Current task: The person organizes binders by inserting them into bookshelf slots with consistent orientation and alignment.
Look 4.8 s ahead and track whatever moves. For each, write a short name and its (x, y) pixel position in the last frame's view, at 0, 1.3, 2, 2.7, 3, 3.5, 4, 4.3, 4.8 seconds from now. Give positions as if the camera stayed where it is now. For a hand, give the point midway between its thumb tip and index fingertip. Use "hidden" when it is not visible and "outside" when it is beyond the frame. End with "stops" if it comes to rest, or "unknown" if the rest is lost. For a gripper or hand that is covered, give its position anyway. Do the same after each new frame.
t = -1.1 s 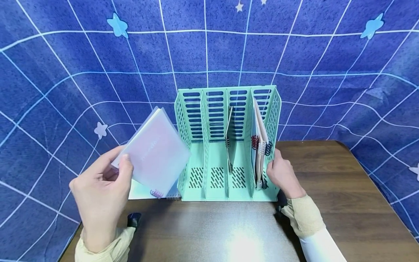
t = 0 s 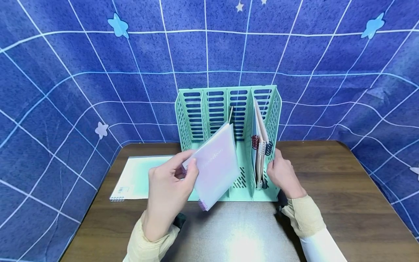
small lilac ring binder: (215, 166) (232, 157) (233, 149) (234, 149) (234, 148) (233, 142) (234, 140) stops
left hand: (192, 156) (215, 144) (216, 137) (218, 137) (218, 136) (215, 133) (218, 132) stops

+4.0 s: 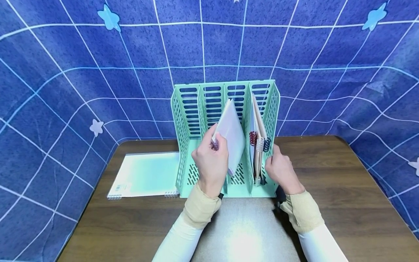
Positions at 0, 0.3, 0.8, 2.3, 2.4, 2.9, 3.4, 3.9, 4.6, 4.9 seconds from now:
left hand: (214, 129) (214, 129) (218, 130) (223, 133) (223, 133) (223, 132) (224, 133) (216, 127) (175, 131) (167, 142)

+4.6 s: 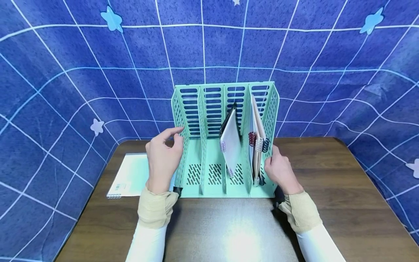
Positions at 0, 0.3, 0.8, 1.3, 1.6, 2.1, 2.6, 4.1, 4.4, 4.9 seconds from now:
light blue "freedom" ring binder: (139, 175) (139, 175) (139, 175) (139, 175) (139, 175) (139, 175) (145, 169) (139, 159) (136, 157) (149, 155)
left hand: (176, 131) (167, 142) (165, 168) (173, 180) (174, 183) (172, 184) (172, 181) (154, 172) (151, 169) (146, 163)

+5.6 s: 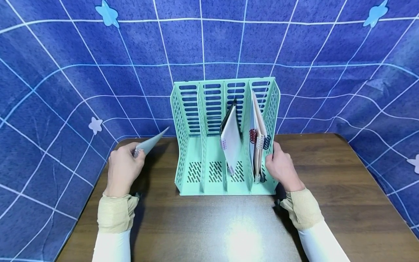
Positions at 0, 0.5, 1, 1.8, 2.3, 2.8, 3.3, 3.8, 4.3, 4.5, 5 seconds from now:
light blue "freedom" ring binder: (145, 149) (141, 145) (143, 143) (147, 148) (136, 143) (137, 144) (163, 154) (192, 162) (208, 159) (213, 161) (218, 155)
left hand: (138, 150) (131, 144) (130, 142) (116, 141) (94, 148) (86, 156) (112, 161) (152, 157) (177, 152) (180, 154) (193, 148)

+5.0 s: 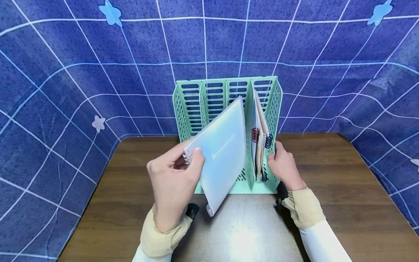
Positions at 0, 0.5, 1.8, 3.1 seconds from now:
light blue "freedom" ring binder: (219, 154) (227, 146) (236, 130) (233, 129)
left hand: (195, 146) (205, 133) (222, 126) unknown

